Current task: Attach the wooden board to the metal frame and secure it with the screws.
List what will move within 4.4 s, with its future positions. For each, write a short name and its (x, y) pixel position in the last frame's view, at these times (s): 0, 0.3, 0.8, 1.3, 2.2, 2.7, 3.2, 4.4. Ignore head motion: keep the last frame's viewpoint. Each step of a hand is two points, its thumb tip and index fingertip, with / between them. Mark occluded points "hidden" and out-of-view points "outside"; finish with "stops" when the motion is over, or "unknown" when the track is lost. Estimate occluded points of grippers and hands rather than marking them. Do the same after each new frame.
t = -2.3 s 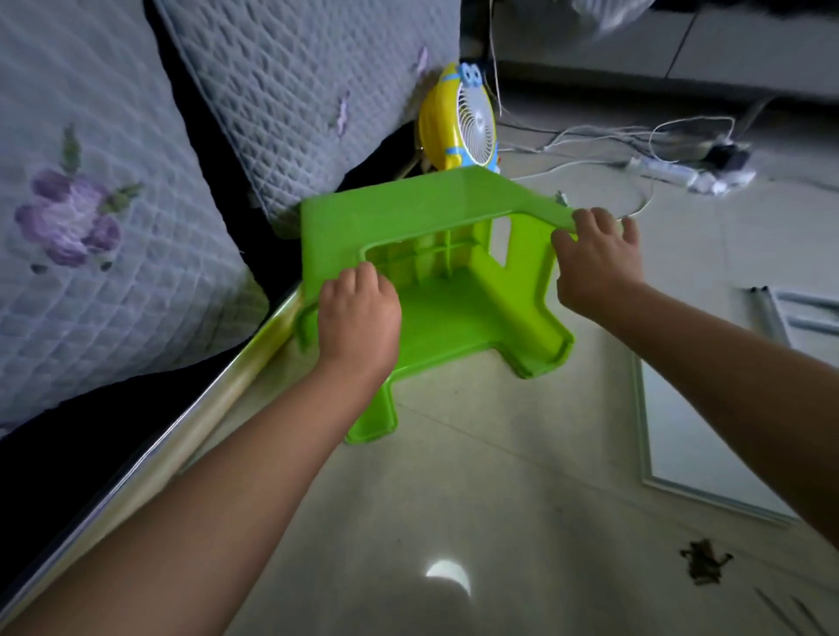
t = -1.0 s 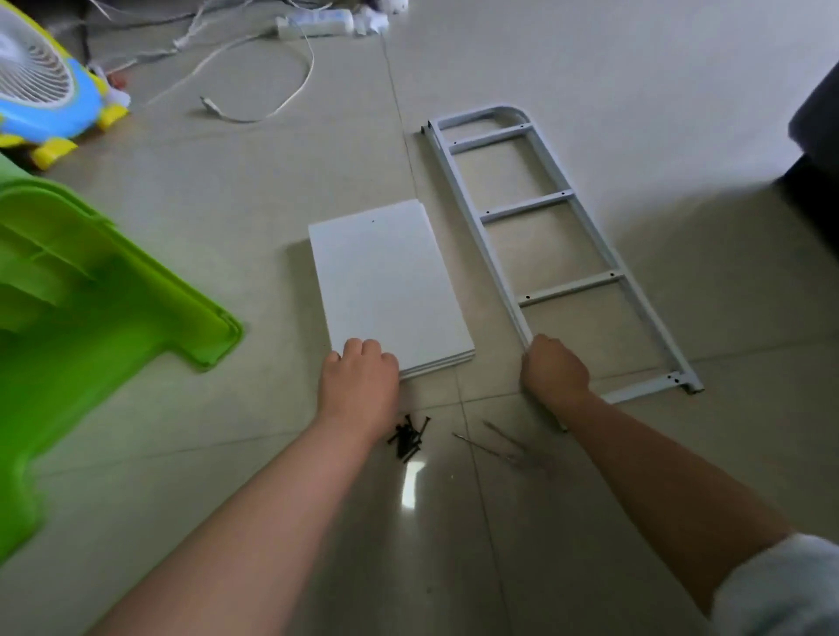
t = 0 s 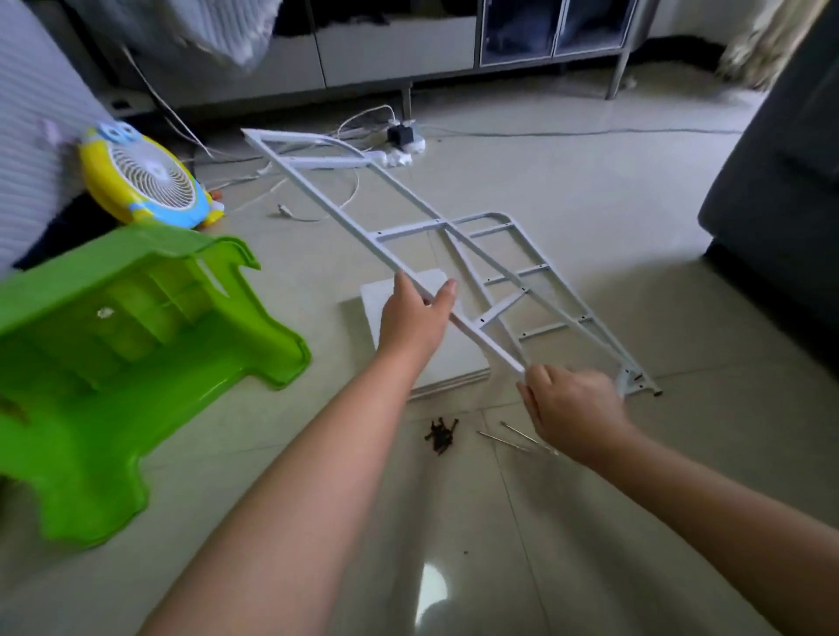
white metal ladder frame: (446, 262) (315, 256) (180, 374) (169, 446) (156, 484) (181, 469) stops
white wooden board: (443, 348) (443, 348) (443, 348) (443, 348) (443, 348) (413, 325) (427, 335) (358, 415)
left hand: (447, 286)/(420, 282) (318, 280)/(303, 297) (66, 441)/(46, 440) (95, 542)/(32, 503) (265, 533)/(273, 534) (365, 414)/(362, 403) (366, 419)/(362, 399) (219, 540)/(225, 526)
right hand: (525, 365)/(543, 402) (430, 376)/(447, 398) (299, 407)/(305, 390) (278, 468)/(286, 455) (378, 428)/(381, 415) (446, 386)/(433, 345) (491, 390)/(478, 382) (371, 378)/(377, 375)

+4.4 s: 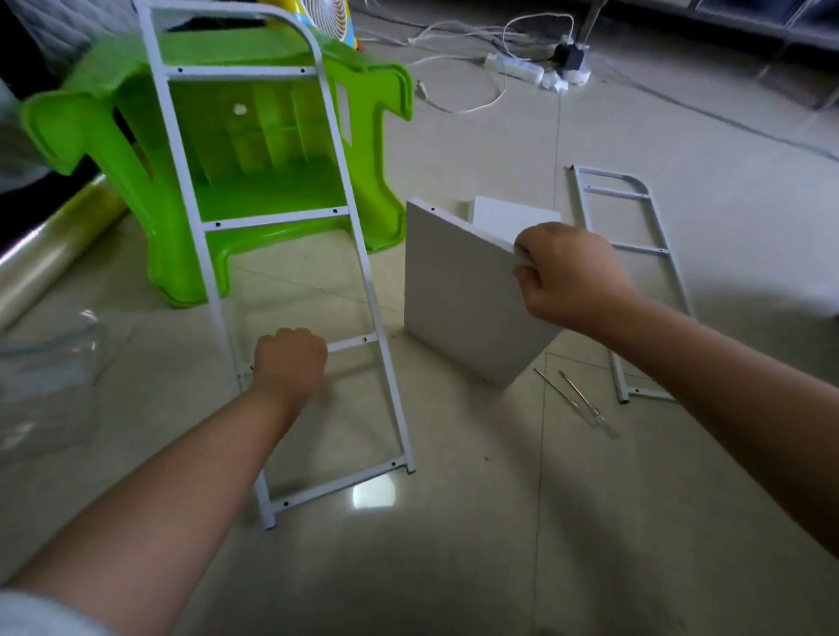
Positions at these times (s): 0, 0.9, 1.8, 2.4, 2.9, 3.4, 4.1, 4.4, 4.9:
white metal ladder frame: (291, 275) (227, 174) (281, 162) (277, 174) (278, 169) (283, 167) (288, 169) (289, 178) (292, 176)
white wooden board: (472, 295) (335, 309) (340, 301) (337, 326) (326, 312) stops
left hand: (309, 345)/(312, 340) (178, 209)/(203, 206) (269, 216)/(270, 211) (259, 251)/(246, 244) (246, 239)/(244, 231) (260, 231)/(253, 234) (274, 243)/(232, 249) (217, 246)/(202, 224) (214, 258)/(188, 257)
right hand: (519, 258)/(523, 259) (358, 259)/(376, 263) (399, 244)/(404, 223) (421, 250)/(414, 235) (392, 213)/(404, 222) (421, 236)/(411, 238) (400, 213)/(380, 201) (408, 208)/(395, 206) (408, 209)/(400, 210)

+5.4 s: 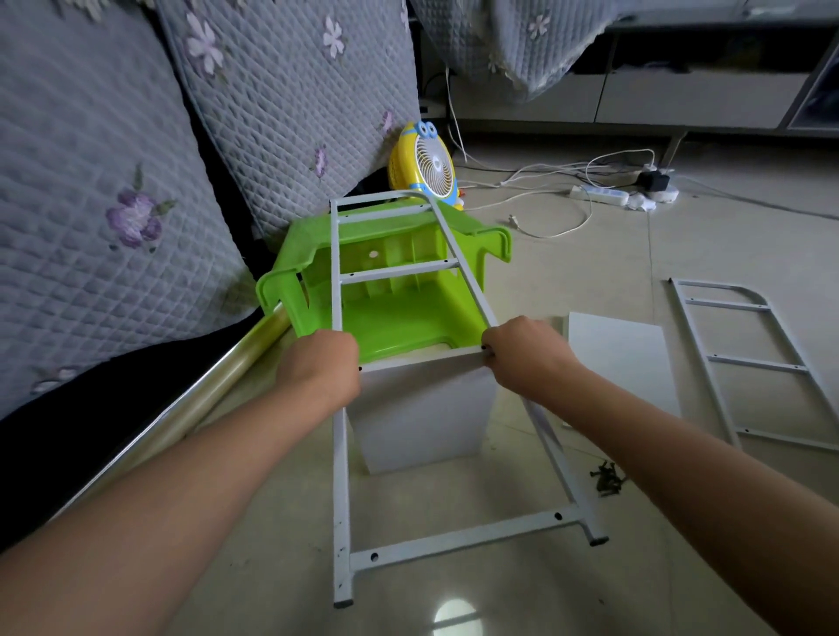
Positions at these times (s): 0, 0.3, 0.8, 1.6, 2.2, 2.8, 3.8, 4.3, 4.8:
white wooden board: (422, 413) (415, 407) (413, 418) (414, 418) (413, 420) (415, 421) (432, 432) stops
left hand: (345, 373)/(333, 369) (336, 363)/(324, 363) (347, 374)/(318, 386) (339, 370)/(326, 372) (325, 368)/(315, 374) (330, 368)/(321, 370) (515, 326)/(485, 302) (501, 343)/(483, 304) (501, 343)/(486, 305)
right hand: (495, 347)/(491, 344) (482, 335)/(477, 330) (476, 342)/(468, 339) (480, 343)/(468, 338) (478, 341)/(467, 333) (484, 341)/(465, 333) (595, 406)/(581, 406) (611, 482)/(607, 481) (616, 482)/(608, 479)

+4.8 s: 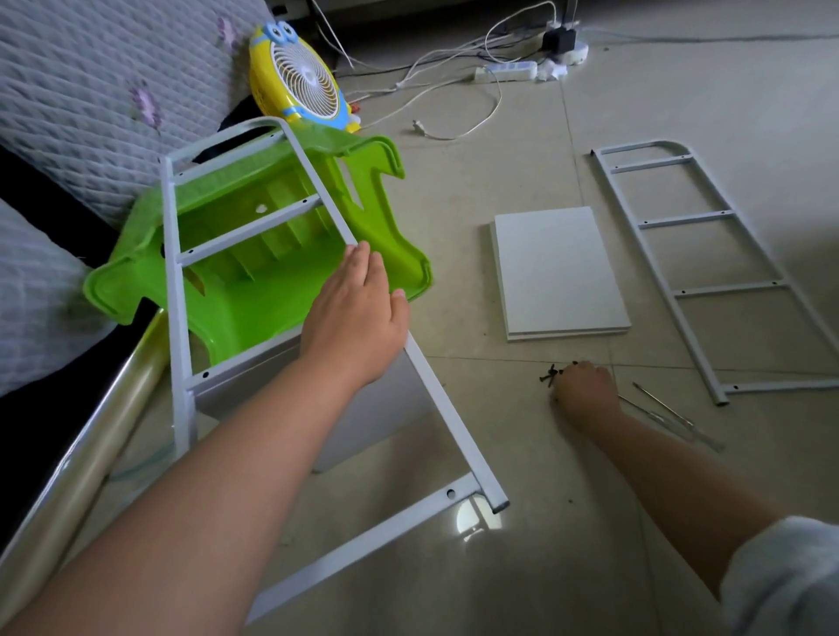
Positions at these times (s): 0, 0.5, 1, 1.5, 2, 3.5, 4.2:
white metal ladder frame: (275, 291) (274, 294) (272, 288) (255, 283) (252, 291) stops
black screw: hidden hidden (447, 279) (382, 218) (406, 258) (355, 296) (357, 300)
left hand: (395, 283)/(370, 240) (396, 283)/(371, 239) (344, 315)/(327, 294) (277, 328)/(284, 328) (266, 338)/(292, 320) (265, 427)/(275, 398) (273, 347)/(264, 295)
right hand: (568, 384)/(561, 381) (576, 357)/(567, 348) (449, 278)/(451, 283) (383, 207)/(403, 215) (416, 252)/(406, 253) (351, 274)/(347, 279) (348, 278)/(350, 285)

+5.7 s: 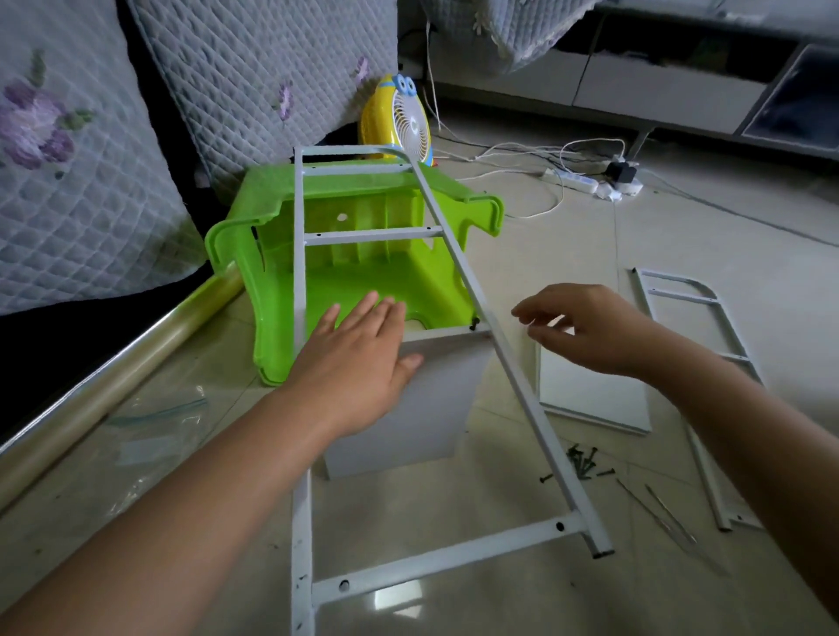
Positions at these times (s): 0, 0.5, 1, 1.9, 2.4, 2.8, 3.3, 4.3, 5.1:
white metal ladder frame: (383, 288) (411, 292) (416, 294) (426, 297) (408, 292) (401, 288) (398, 288) (400, 299) (397, 297)
black screw: (475, 323) (475, 323) (475, 323) (475, 323) (475, 323) (475, 323) (475, 323) (486, 337) (485, 336)
clear-handled screwdriver: (652, 514) (652, 514) (668, 512) (627, 321) (520, 267) (512, 269) (529, 251) (535, 282) (529, 277)
left hand: (420, 348)/(405, 287) (597, 376)/(575, 330) (581, 381)/(561, 338) (593, 369)/(531, 317) (435, 347)/(434, 307) (399, 334)/(416, 327) (418, 360)/(416, 306) (438, 362)/(421, 308) (426, 361)/(420, 303)
right hand: (526, 323)/(506, 310) (658, 486)/(653, 487) (675, 538)/(672, 530) (625, 348)/(619, 355) (523, 294)/(529, 305) (525, 297)/(531, 306) (561, 228)/(575, 231) (555, 233)/(546, 237) (546, 232)/(532, 231)

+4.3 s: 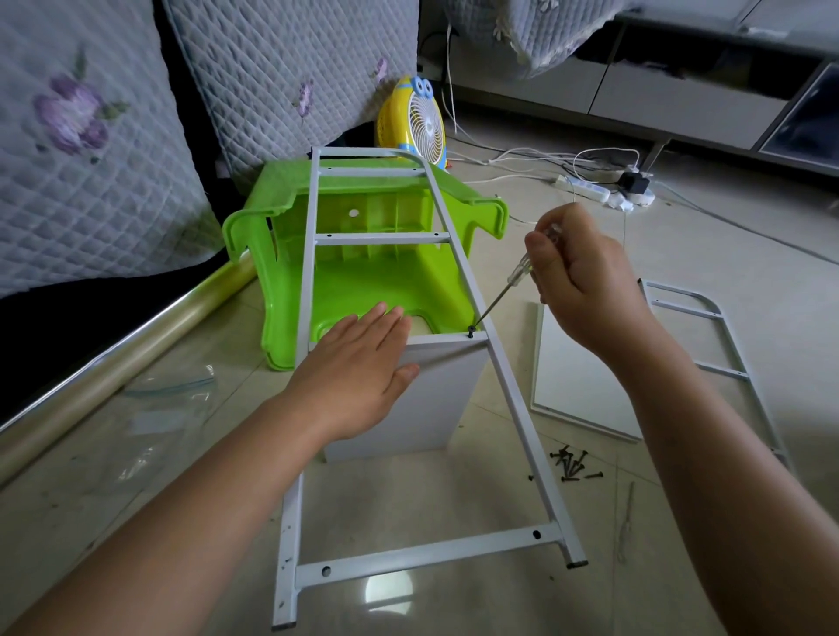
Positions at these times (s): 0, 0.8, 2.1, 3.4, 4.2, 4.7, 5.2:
clear-handled screwdriver: (514, 279) (506, 274) (495, 274) (498, 281) (493, 290) (497, 287) (490, 289)
left hand: (422, 351)/(410, 300) (412, 350)/(410, 296) (410, 359)/(410, 297) (417, 351)/(412, 297) (416, 367)/(411, 303) (406, 372)/(415, 301) (406, 368)/(412, 299)
right hand: (530, 234)/(525, 237) (520, 232)/(512, 231) (466, 228)/(527, 252) (475, 240)/(493, 249) (469, 237)/(497, 243) (484, 236)/(506, 232) (484, 260)/(485, 254)

